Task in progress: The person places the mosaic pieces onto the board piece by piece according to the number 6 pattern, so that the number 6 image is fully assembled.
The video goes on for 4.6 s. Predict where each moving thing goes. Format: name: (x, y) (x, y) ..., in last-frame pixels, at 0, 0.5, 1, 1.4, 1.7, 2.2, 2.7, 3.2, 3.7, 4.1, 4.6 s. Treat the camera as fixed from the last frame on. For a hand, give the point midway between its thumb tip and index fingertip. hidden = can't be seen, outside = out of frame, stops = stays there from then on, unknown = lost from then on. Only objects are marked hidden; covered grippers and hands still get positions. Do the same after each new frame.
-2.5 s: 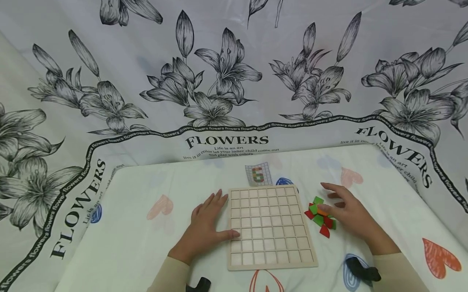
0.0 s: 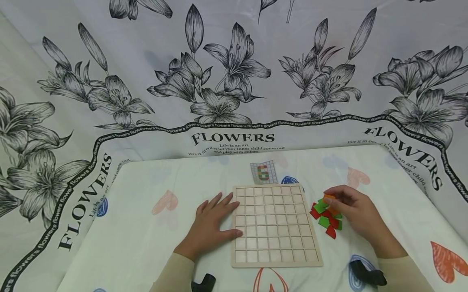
orange square mosaic tile: (329, 197) (311, 201) (294, 196) (280, 192) (274, 193) (270, 199) stops
right hand: (322, 196) (306, 200) (289, 196) (274, 192) (268, 192) (265, 198) (263, 199) (262, 199) (263, 192) (266, 186) (272, 181)

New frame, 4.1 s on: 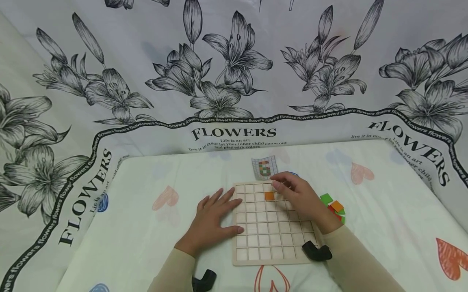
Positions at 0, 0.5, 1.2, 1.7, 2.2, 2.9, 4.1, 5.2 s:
green square mosaic tile: (321, 204) (321, 204) (321, 204) (321, 204) (321, 204) (323, 200) (328, 195) (309, 203)
right hand: (267, 182) (273, 177) (297, 173) (313, 179) (319, 186) (315, 198) (321, 193) (304, 199)

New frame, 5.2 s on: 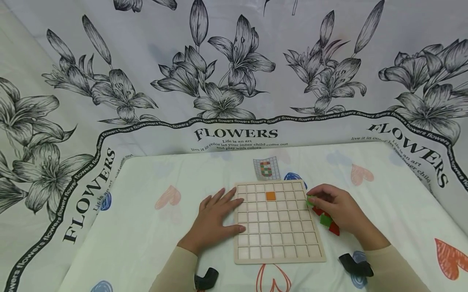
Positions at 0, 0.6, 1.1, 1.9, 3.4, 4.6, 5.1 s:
green square mosaic tile: (310, 203) (297, 206) (281, 212) (273, 216) stops
right hand: (305, 199) (292, 204) (277, 211) (268, 215) (269, 207) (320, 193) (329, 197)

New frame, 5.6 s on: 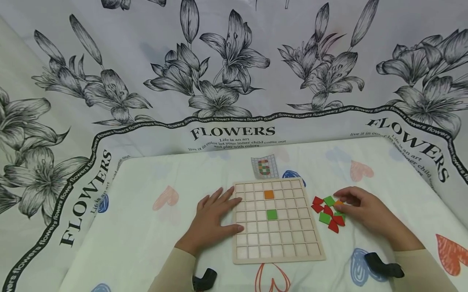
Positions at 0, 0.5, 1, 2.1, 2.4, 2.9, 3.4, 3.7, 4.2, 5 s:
orange square mosaic tile: (339, 204) (340, 200) (340, 199) (321, 202) (311, 209) (291, 216) (274, 209) (265, 210) (261, 214) (261, 215)
right hand: (331, 201) (332, 199) (333, 196) (316, 201) (306, 208) (285, 216) (269, 209) (260, 208) (256, 213) (256, 213)

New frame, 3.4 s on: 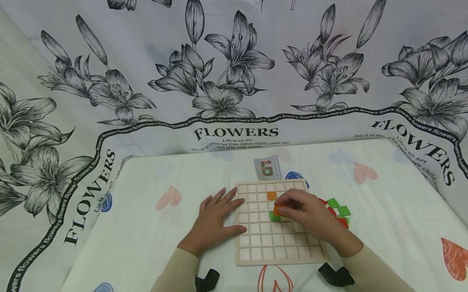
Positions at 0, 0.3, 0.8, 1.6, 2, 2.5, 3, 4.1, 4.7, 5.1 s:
orange square mosaic tile: (278, 211) (269, 211) (264, 215) stops
right hand: (272, 210) (263, 209) (259, 214) (259, 215) (259, 211) (263, 205) (280, 194) (327, 186) (327, 201) (327, 203)

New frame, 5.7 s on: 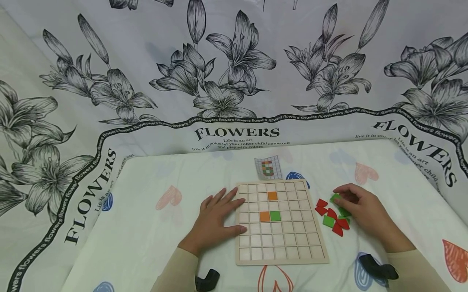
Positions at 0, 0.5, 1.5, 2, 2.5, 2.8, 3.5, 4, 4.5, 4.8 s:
green square mosaic tile: (335, 198) (332, 197) (303, 208) (278, 209) (265, 207) stops
right hand: (330, 197) (328, 197) (299, 208) (272, 209) (260, 206) (260, 205) (259, 204) (257, 200) (267, 197) (280, 192)

